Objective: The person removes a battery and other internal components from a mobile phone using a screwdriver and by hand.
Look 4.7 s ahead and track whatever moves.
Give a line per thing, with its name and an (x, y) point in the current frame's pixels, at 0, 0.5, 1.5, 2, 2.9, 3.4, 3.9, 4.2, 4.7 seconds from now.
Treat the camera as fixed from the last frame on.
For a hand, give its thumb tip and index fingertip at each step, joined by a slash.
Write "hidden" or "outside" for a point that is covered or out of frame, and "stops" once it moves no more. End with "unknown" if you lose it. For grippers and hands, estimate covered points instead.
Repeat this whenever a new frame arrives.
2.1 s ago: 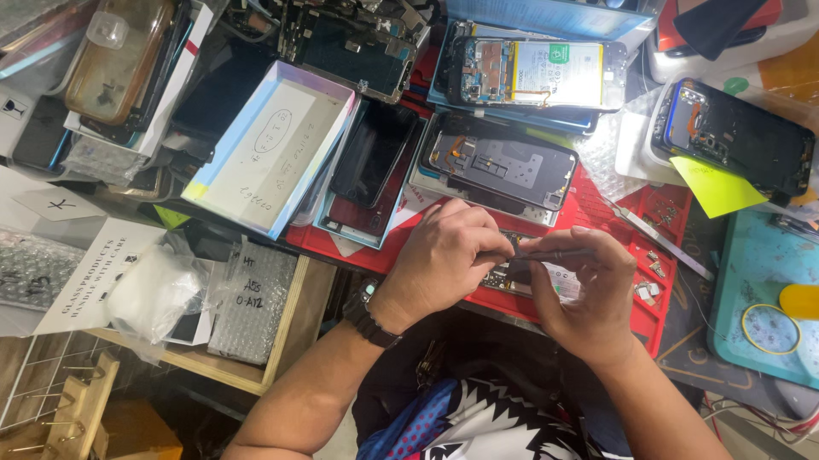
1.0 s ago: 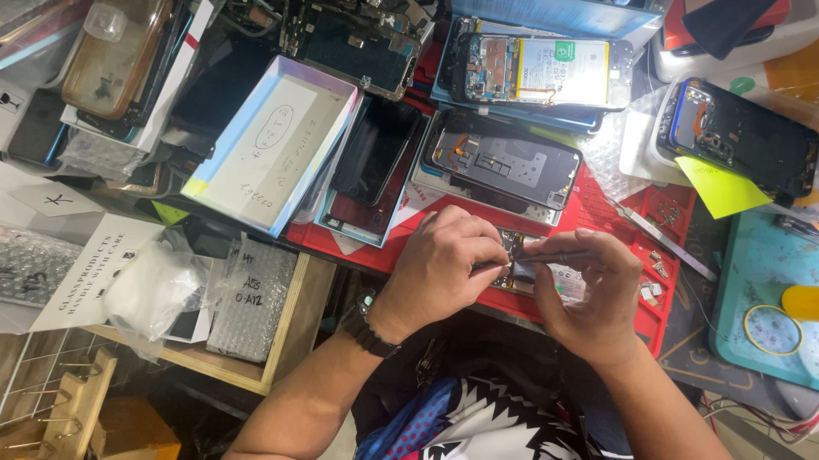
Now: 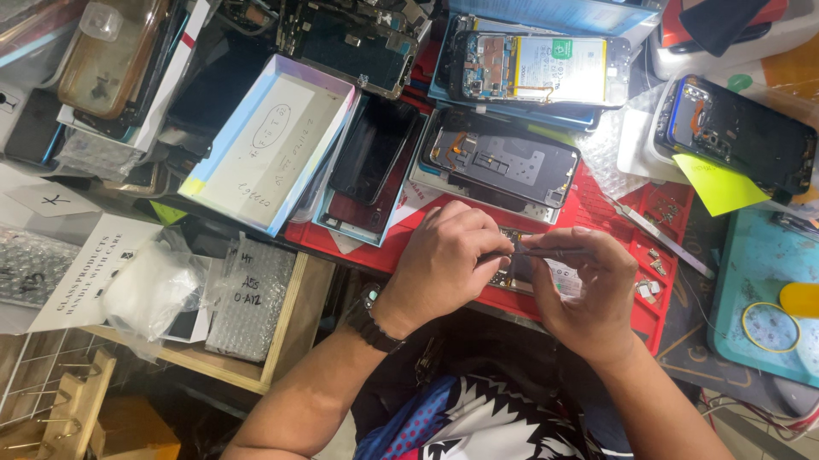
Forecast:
slim gray precision screwdriver: (553, 253) (563, 250) (548, 268) (547, 285) (532, 289) (531, 282) (530, 277) (532, 279) (543, 279)
left hand: (506, 261)/(505, 252) (516, 256)/(511, 249) (520, 170)/(510, 168) (522, 174)/(505, 171) (491, 285)/(489, 273) stops
right hand: (535, 264)/(565, 228) (542, 260)/(593, 229) (525, 281)/(558, 237) (529, 292)/(526, 288) (512, 287)/(495, 270) (522, 285)/(503, 262) (513, 289)/(519, 245) (515, 286)/(538, 244) (522, 289)/(554, 242)

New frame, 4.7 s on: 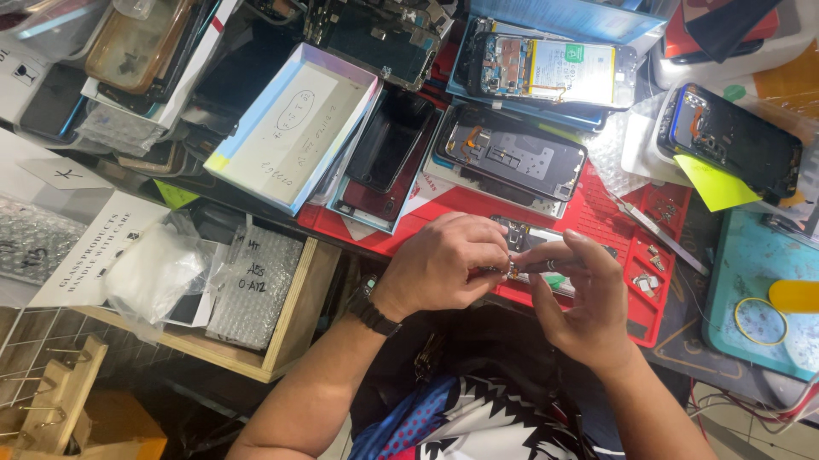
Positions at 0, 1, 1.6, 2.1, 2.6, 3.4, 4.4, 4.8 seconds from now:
slim gray precision screwdriver: (553, 267) (564, 272) (597, 265) (597, 267) (599, 266) (602, 265) (570, 270) (566, 268)
left hand: (501, 278)/(503, 266) (507, 280)/(509, 269) (508, 272)/(503, 277) (506, 270)/(504, 268) (506, 265)/(505, 263) (505, 243)/(498, 237) (501, 266)/(503, 260) (498, 270)/(504, 261)
right hand: (530, 279)/(566, 229) (539, 281)/(593, 244) (561, 268)/(643, 238) (561, 271)/(644, 238) (561, 269)/(644, 237) (563, 266)/(644, 235) (541, 279)/(596, 241) (539, 278)/(592, 243)

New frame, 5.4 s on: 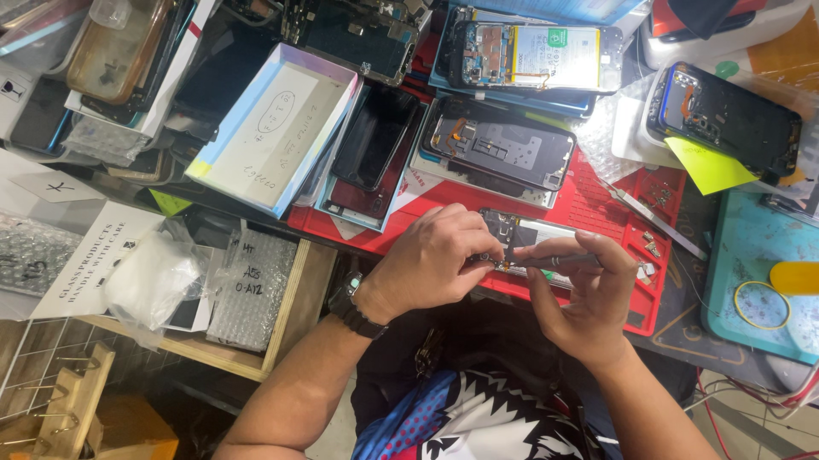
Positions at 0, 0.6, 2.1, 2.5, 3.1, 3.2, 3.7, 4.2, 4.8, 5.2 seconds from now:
slim gray precision screwdriver: (554, 261) (553, 261) (602, 260) (588, 252) (540, 262) (536, 263) (525, 261) (519, 257) (509, 265) (512, 247)
left hand: (489, 267)/(494, 258) (489, 266)/(495, 259) (508, 261)/(501, 257) (513, 165)/(505, 161) (481, 250)/(495, 192) (472, 264)/(492, 190) (475, 272)/(489, 190) (481, 275)/(492, 192) (481, 276)/(494, 204) (481, 276)/(493, 205)
right hand: (528, 272)/(579, 235) (529, 270)/(577, 234) (563, 261)/(647, 237) (550, 258)/(627, 223) (518, 271)/(566, 237) (513, 272)/(558, 241) (507, 272)/(515, 244) (500, 266)/(496, 230) (496, 271)/(487, 251) (503, 260)/(493, 232)

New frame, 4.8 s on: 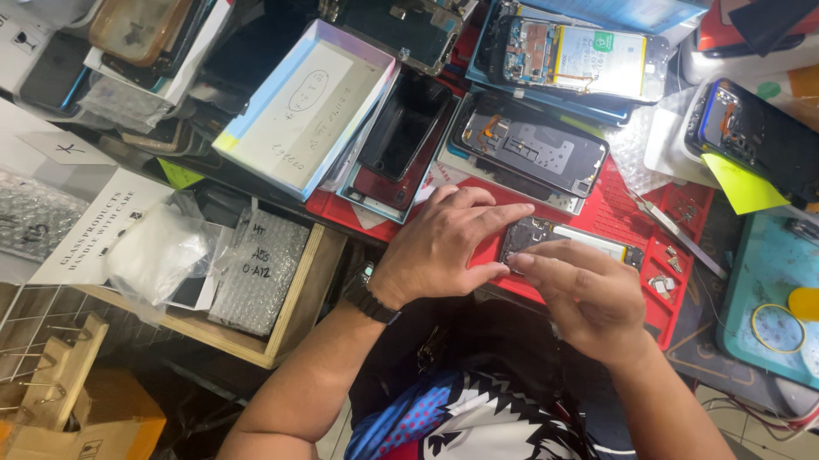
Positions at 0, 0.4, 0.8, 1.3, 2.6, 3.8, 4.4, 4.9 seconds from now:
slim gray precision screwdriver: (544, 268) (547, 251) (547, 252) (546, 259) (572, 263) (568, 274) stops
left hand: (505, 277)/(529, 205) (506, 276)/(529, 206) (506, 278)/(529, 211) (507, 279)/(529, 213) (506, 280)/(513, 251) stops
right hand: (528, 273)/(524, 253) (535, 263)/(530, 233) (538, 265)/(535, 229) (530, 267)/(540, 229) (547, 271)/(605, 234) (543, 283)/(597, 263) (542, 285)/(592, 266) (541, 282)/(591, 268)

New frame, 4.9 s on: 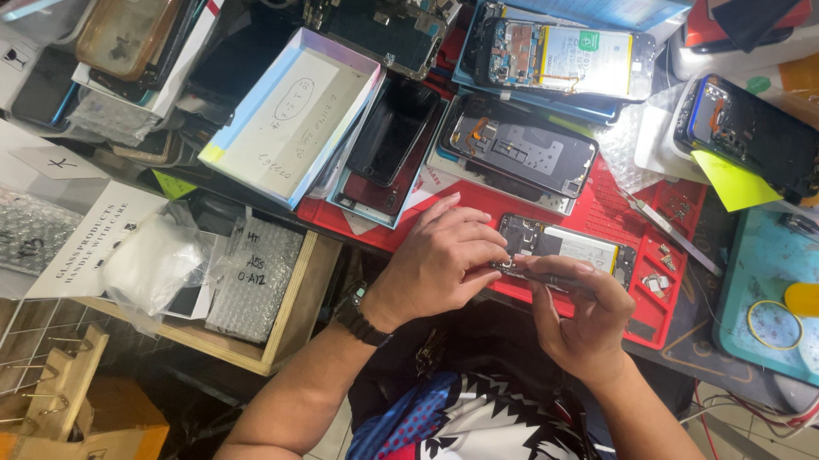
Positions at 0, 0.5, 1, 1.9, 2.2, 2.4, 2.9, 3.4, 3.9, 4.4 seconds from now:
slim gray precision screwdriver: (553, 279) (553, 280) (553, 281) (547, 294) (549, 292) (550, 294) (552, 296) (617, 314) (637, 335) (561, 230)
left hand: (495, 276)/(502, 255) (495, 277)/(503, 258) (496, 278)/(502, 258) (500, 275)/(501, 262) (499, 273)/(500, 268) (502, 273)/(501, 271) (504, 272)/(500, 273) (505, 267)/(500, 263) (544, 170)/(542, 155) (516, 253)/(519, 235)
right hand: (532, 282)/(578, 267) (533, 286)/(578, 267) (533, 286)/(579, 270) (549, 306)/(558, 294) (553, 301)/(555, 283) (554, 302)/(556, 285) (557, 306)/(563, 292) (612, 318)/(634, 306) (628, 331)/(658, 322) (564, 247)/(606, 206)

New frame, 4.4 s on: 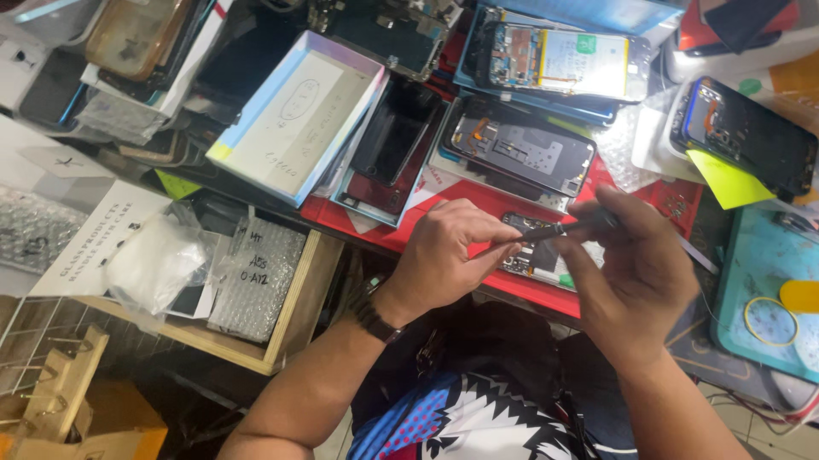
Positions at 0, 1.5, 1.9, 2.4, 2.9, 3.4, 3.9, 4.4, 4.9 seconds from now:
slim gray precision screwdriver: (563, 229) (536, 201) (541, 200) (542, 199) (542, 200) (543, 201) (542, 202) (552, 201) (553, 201)
left hand: (518, 251)/(521, 233) (511, 276)/(519, 175) (511, 278)/(520, 177) (512, 279)/(521, 174) (508, 233)/(511, 202) stops
right hand: (566, 245)/(608, 205) (533, 207)/(534, 175) (542, 197)/(542, 166) (550, 203)/(544, 171) (525, 209)/(544, 166) (522, 212)/(555, 164) (520, 213)/(559, 157) (540, 217)/(576, 160) (535, 214)/(573, 160)

